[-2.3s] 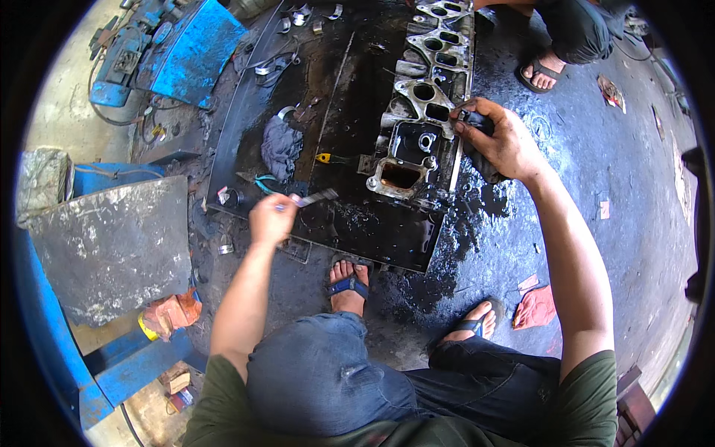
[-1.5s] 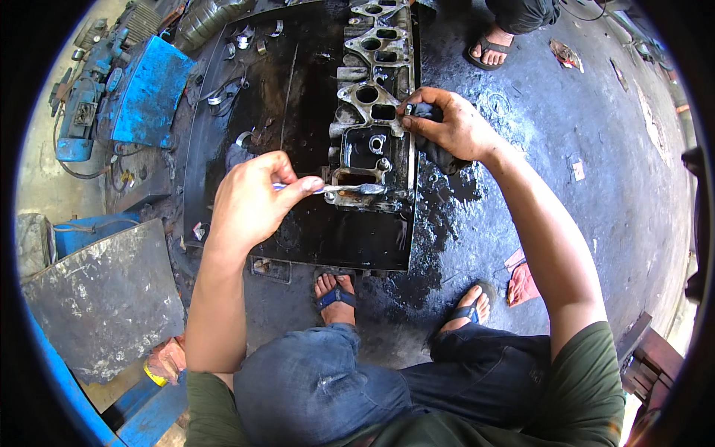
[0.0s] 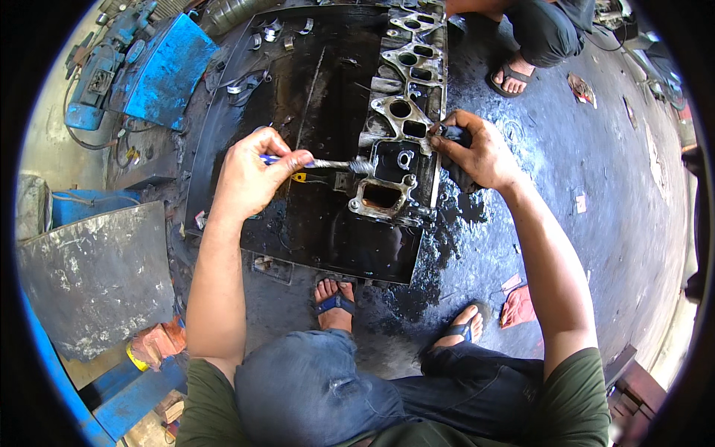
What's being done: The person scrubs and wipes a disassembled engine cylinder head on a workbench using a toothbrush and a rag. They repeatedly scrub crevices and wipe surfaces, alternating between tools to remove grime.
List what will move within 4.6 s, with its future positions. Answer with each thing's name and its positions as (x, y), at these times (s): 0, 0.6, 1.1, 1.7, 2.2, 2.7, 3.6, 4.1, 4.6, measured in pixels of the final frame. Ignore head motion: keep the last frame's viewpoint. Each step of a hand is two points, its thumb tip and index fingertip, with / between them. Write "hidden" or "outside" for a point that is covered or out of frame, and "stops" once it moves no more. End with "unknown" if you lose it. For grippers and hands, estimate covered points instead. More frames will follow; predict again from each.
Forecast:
purple and white toothbrush: (320, 163) (341, 106) (346, 100) (360, 108) (341, 108) (341, 104) (354, 132) (361, 98) (354, 139)
metal engine cylinder head: (407, 114) (406, 112) (407, 112) (408, 112) (406, 111) (406, 110) (417, 112) stops
dark greasy rag: (455, 135) (457, 145) (463, 143) (461, 142) (460, 140) (458, 142) (470, 142) stops
left hand: (308, 159)/(286, 161) (339, 102)/(315, 99) (349, 98)/(326, 90) (350, 97)/(330, 85) (337, 107)/(314, 103) (318, 106)/(296, 104) (342, 136)/(332, 143) (353, 102)/(339, 104) (344, 143)/(332, 152)
right hand: (435, 143)/(443, 133) (436, 143)/(436, 128) (432, 144)/(446, 132) (432, 140)/(448, 134) (433, 136)/(450, 134) (434, 135)/(454, 131) (443, 125)/(466, 116) stops

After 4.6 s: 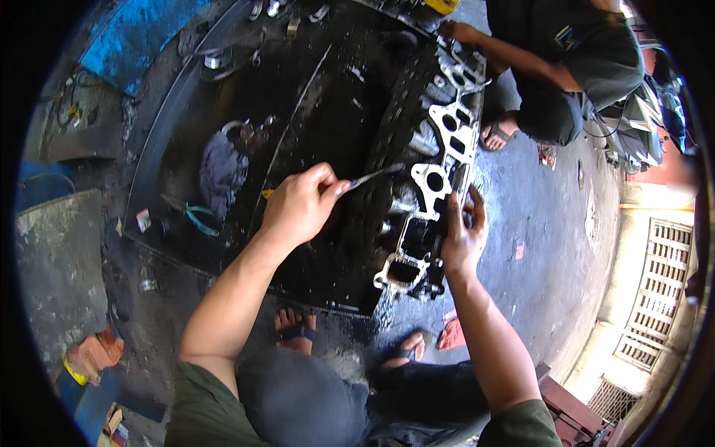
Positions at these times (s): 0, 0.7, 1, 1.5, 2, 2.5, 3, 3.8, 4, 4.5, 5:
purple and white toothbrush: (360, 181) (298, 249) (333, 176) (385, 163) (393, 163) (395, 122) (399, 105) (391, 97) (392, 92) (279, 218) (360, 130)
dark greasy rag: (468, 217) (471, 214) (471, 214) (466, 217) (459, 218) (455, 217) (450, 215) (446, 214) (446, 214) (443, 212) (439, 205)
left hand: (349, 183)/(330, 188) (294, 252)/(282, 247) (312, 186)/(306, 183) (356, 169)/(372, 160) (367, 168)/(377, 161) (369, 123)/(381, 119) (386, 92)/(388, 89) (385, 97)/(386, 92) (386, 92)/(386, 87) (276, 213)/(271, 208) (350, 133)/(332, 123)
right hand: (451, 196)/(470, 186) (453, 191)/(471, 182) (453, 192)/(472, 183) (449, 196)/(466, 187) (444, 195)/(461, 185) (441, 195)/(457, 186) (438, 193)/(455, 185) (436, 192)/(455, 182) (435, 191)/(454, 181) stops

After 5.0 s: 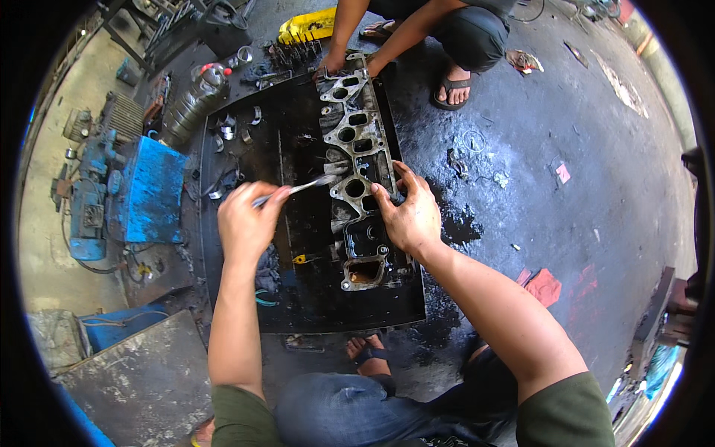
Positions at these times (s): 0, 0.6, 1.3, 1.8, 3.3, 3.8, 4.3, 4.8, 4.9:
purple and white toothbrush: (295, 190) (327, 166) (321, 167) (323, 171) (344, 164) (347, 163) (341, 165) (350, 151) (346, 127)
dark greasy rag: (397, 197) (378, 197) (373, 196) (372, 195) hidden hidden hidden hidden hidden
left hand: (287, 197)/(276, 198) (325, 166)/(304, 175) (309, 172)/(286, 183) (311, 177)/(281, 188) (328, 166)/(303, 173) (332, 167)/(306, 175) (333, 166)/(307, 176) (340, 147)/(313, 158) (337, 136)/(310, 147)

